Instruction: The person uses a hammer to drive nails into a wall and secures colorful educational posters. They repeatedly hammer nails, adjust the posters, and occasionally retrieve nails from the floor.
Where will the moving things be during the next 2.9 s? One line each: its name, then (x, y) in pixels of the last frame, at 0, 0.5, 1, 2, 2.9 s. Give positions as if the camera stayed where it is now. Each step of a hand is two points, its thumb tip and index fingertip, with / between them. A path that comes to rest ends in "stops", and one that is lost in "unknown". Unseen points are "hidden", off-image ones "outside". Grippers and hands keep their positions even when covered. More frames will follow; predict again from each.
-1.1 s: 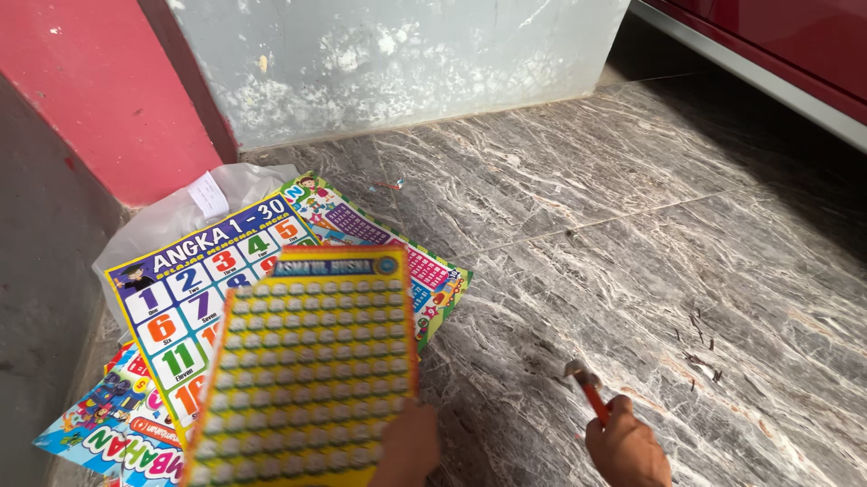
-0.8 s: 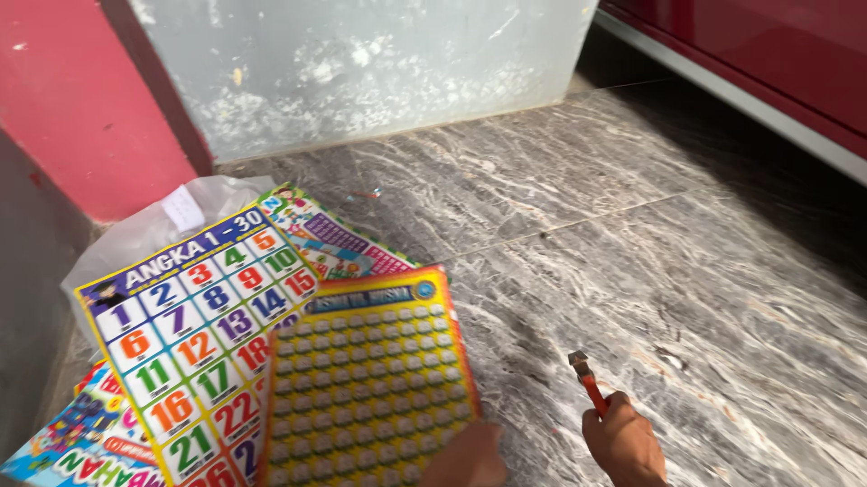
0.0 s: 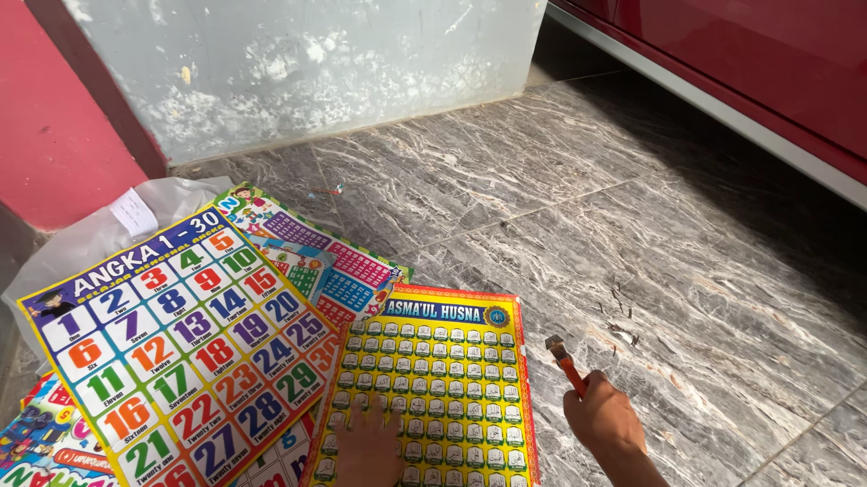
yellow Asma'ul Husna poster: (431, 403) (464, 405) (470, 399) stops
claw hammer with orange handle: (569, 368) (553, 369) (558, 374) (582, 388) (605, 426)
left hand: (404, 466)/(392, 417) (457, 481)/(431, 425) (481, 481)/(454, 422) outside/(461, 411) (503, 452)/(490, 407)
right hand: (573, 393)/(587, 391) (557, 394)/(571, 391) (566, 400)/(577, 400) (582, 411)/(599, 407) (609, 461)/(624, 448)

